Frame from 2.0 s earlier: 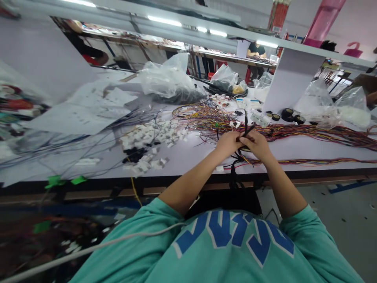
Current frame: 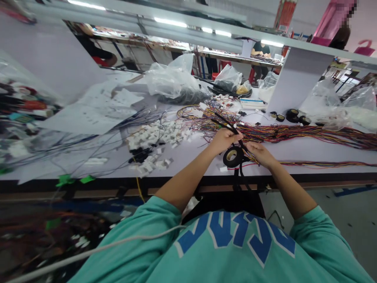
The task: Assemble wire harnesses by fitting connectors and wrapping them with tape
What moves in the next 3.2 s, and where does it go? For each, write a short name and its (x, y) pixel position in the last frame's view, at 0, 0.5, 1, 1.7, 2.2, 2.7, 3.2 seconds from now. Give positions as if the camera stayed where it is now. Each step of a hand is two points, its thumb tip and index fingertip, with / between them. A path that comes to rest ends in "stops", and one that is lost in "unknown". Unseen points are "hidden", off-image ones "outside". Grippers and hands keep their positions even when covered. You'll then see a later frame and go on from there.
black tape roll: (233, 156) (236, 162) (242, 161) (238, 161) (235, 162) (237, 162) (247, 161)
left hand: (244, 137)/(241, 141) (244, 146)/(235, 153) (242, 149)/(241, 150) (248, 145)/(249, 148) (244, 145)/(244, 146) (246, 150)/(241, 154) (246, 150)/(244, 153)
right hand: (244, 145)/(243, 152) (242, 150)/(242, 151) (243, 172)/(239, 170) (247, 148)/(243, 148) (246, 159)/(241, 152) (243, 156)/(247, 150) (250, 171)/(242, 164)

